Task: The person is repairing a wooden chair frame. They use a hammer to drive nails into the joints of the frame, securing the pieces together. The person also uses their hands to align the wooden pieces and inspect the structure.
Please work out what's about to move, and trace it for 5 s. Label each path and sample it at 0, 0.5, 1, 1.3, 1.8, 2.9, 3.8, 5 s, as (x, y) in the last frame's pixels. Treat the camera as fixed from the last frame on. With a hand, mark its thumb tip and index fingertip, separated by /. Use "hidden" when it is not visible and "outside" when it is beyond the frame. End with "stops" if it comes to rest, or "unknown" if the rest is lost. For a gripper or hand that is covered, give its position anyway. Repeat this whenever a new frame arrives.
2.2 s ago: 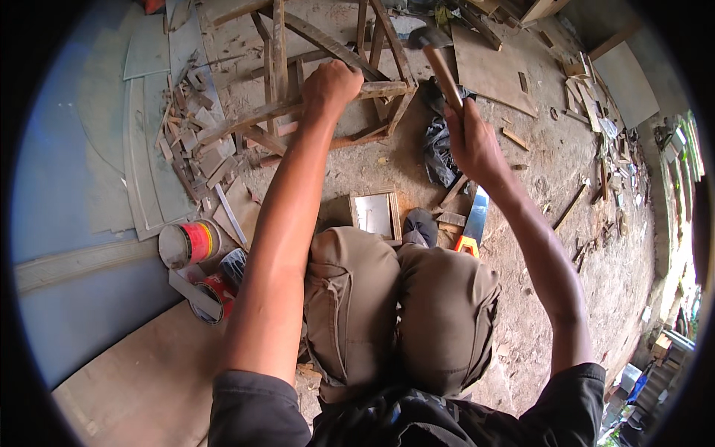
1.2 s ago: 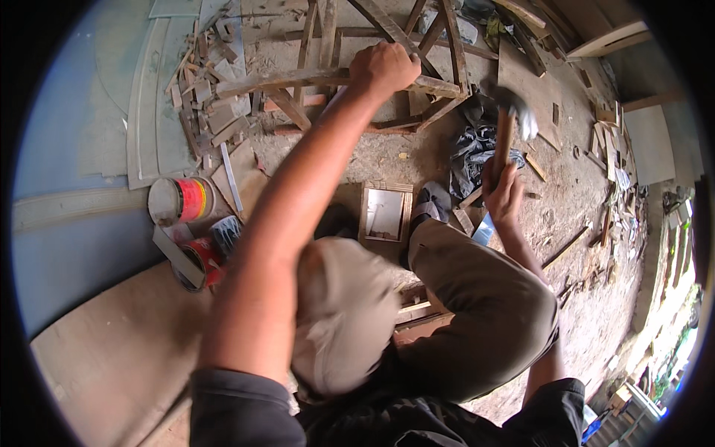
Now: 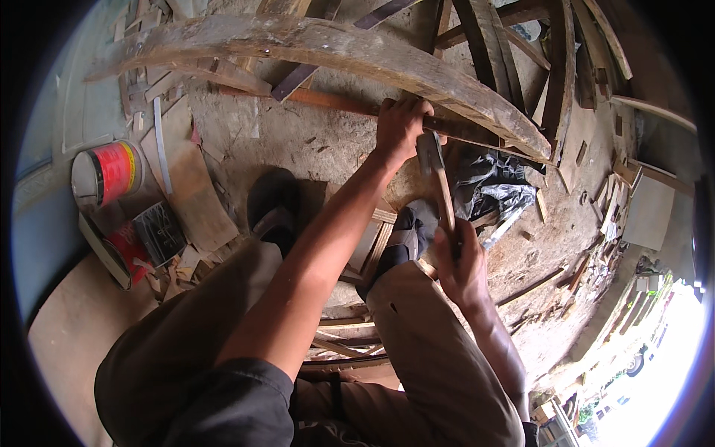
claw hammer with wooden handle: (441, 192) (457, 158) (462, 139) (456, 153) (444, 154) (450, 155) (426, 230) (452, 240)
wooden chair frame: (391, 56) (423, 54) (436, 47) (437, 50) (437, 49) (396, 63) (457, 23) outside
left hand: (444, 138)/(431, 118) (449, 134)/(433, 109) (451, 138)/(433, 113) (449, 137)/(433, 112) (445, 134)/(433, 117) (442, 134)/(430, 107) (425, 77)/(419, 116) (343, 120)/(359, 87)
right hand: (440, 235)/(449, 224) (474, 212)/(484, 188) (478, 195)/(488, 173) (476, 200)/(486, 183) (472, 206)/(484, 181) (469, 202)/(479, 200) (425, 273)/(430, 269) (440, 279)/(446, 276)

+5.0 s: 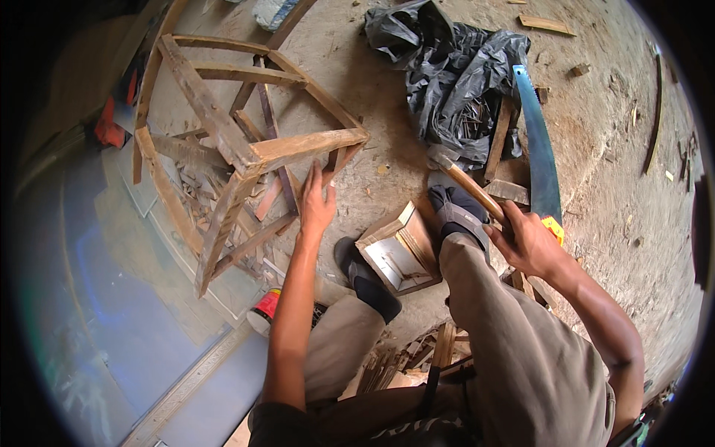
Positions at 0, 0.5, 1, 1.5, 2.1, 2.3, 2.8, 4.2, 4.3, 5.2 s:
claw hammer with wooden handle: (471, 186) (428, 172) (421, 174) (421, 174) (421, 174) (421, 174) (421, 174) (439, 157) (438, 157) (445, 175)
small metal nail: hidden hidden hidden hidden hidden (448, 106) (380, 200) (344, 145) (344, 145) (346, 139)
left hand: (337, 184)/(318, 160) (357, 185)/(349, 170) (357, 216)/(359, 199) (344, 237)/(343, 226) (352, 240)/(353, 231) (357, 230)/(357, 218) (366, 217)/(370, 205) (342, 142)/(343, 135) (340, 140)/(342, 133) (352, 137)/(349, 133)
right hand: (491, 232)/(506, 219) (457, 190)/(464, 180) (450, 132)/(450, 114) (425, 46)/(417, 36) (461, 33)/(462, 23) (443, 107)/(451, 114) (381, 209)/(391, 201) (448, 170)/(455, 150) (448, 170)/(455, 150) (453, 192)/(470, 184)

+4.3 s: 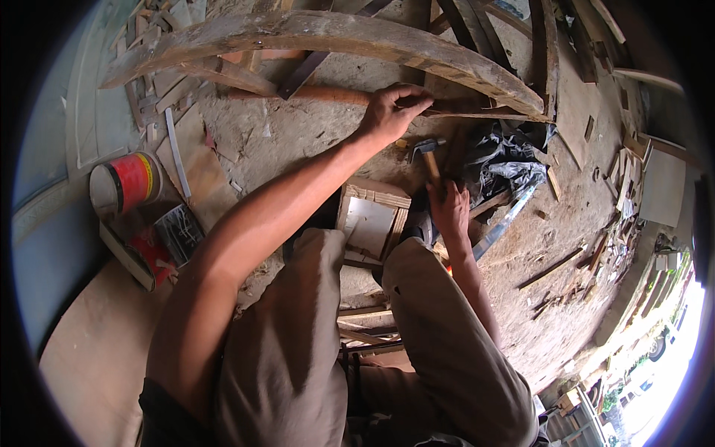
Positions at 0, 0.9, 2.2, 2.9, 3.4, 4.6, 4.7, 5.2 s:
claw hammer with wooden handle: (435, 174) (460, 200) (445, 141) (444, 150) (445, 146) (428, 142) (405, 160) (418, 148)
left hand: (430, 101)/(430, 96) (433, 108)/(432, 103) (428, 118)/(437, 111) (428, 116)/(436, 111) (426, 116)/(430, 110) (411, 114)/(414, 101) (427, 117)/(425, 100) (413, 112)/(411, 104)
right hand: (430, 188)/(447, 181) (458, 215)/(460, 216) (448, 181)/(463, 156) (446, 183)/(461, 156) (450, 182)/(466, 155) (432, 185)/(449, 157) (425, 193)/(440, 164) (416, 189)/(432, 160)

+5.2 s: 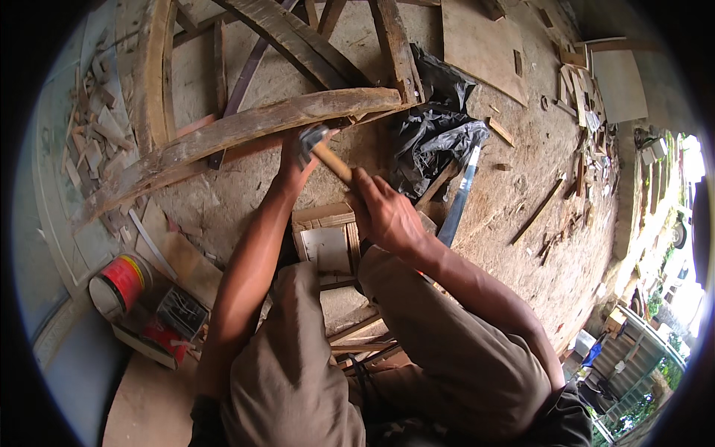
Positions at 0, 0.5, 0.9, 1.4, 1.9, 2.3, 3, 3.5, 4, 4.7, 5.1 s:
claw hammer with wooden handle: (338, 168) (321, 185) (343, 157) (343, 163) (386, 202) (414, 191) (398, 200) stops
left hand: (330, 132)/(327, 124) (336, 134)/(332, 122) (329, 135)/(330, 122) (332, 130)/(335, 125) (323, 132)/(329, 110) (334, 129)/(333, 108) (294, 136)/(297, 124) (282, 147)/(286, 137) (273, 145)/(276, 138) (347, 183)/(351, 175) (339, 183)/(343, 175)
right hand: (349, 205)/(353, 174) (356, 199)/(358, 167) (359, 190)/(365, 159) (361, 192)/(364, 161) (376, 216)/(391, 212) (413, 177)/(422, 180) (423, 92)/(425, 78) (437, 89)/(443, 79) (456, 102)/(461, 96) (367, 178)/(356, 160) (358, 184)/(356, 173)

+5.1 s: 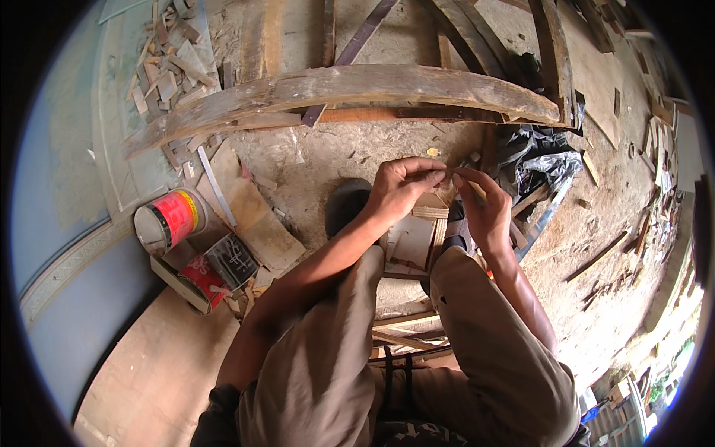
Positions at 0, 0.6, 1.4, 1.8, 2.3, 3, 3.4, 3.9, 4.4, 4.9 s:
claw hammer with wooden handle: (508, 223) (508, 223) (484, 192) (464, 182) (448, 178) (441, 177) (412, 160) (352, 131) (339, 133) (334, 134)
small metal nail: (450, 172) (445, 176) (347, 127) (311, 117) (318, 118) stops
left hand: (441, 176)/(445, 168) (444, 183)/(447, 177) (348, 129)/(348, 126) (313, 119)/(311, 113) (317, 125)/(315, 118) (316, 116)/(312, 110) stops
right hand: (460, 183)/(459, 170) (453, 185)/(451, 170) (484, 201)/(493, 187) (469, 194)/(475, 180) (455, 194)/(461, 180) (448, 194)/(455, 181) (422, 185)/(428, 172) (369, 154)/(377, 135) (363, 155)/(368, 135) (359, 157)/(365, 137)

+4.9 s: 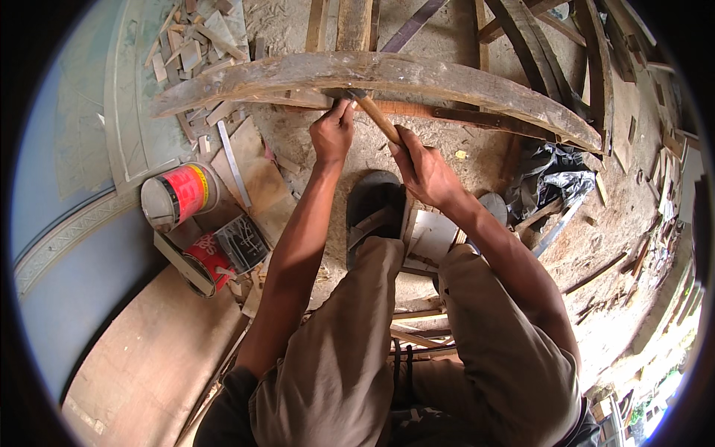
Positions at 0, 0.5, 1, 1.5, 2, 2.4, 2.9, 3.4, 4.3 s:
small metal nail: (351, 102) (350, 102) (348, 103) (354, 101) (355, 101) (349, 117) (347, 106) stops
left hand: (350, 105)/(347, 99) (352, 105)/(347, 100) (352, 105)/(347, 100) (351, 107)/(347, 101) (352, 106)/(351, 98) (352, 118)/(343, 117) (347, 103)/(342, 111) stops

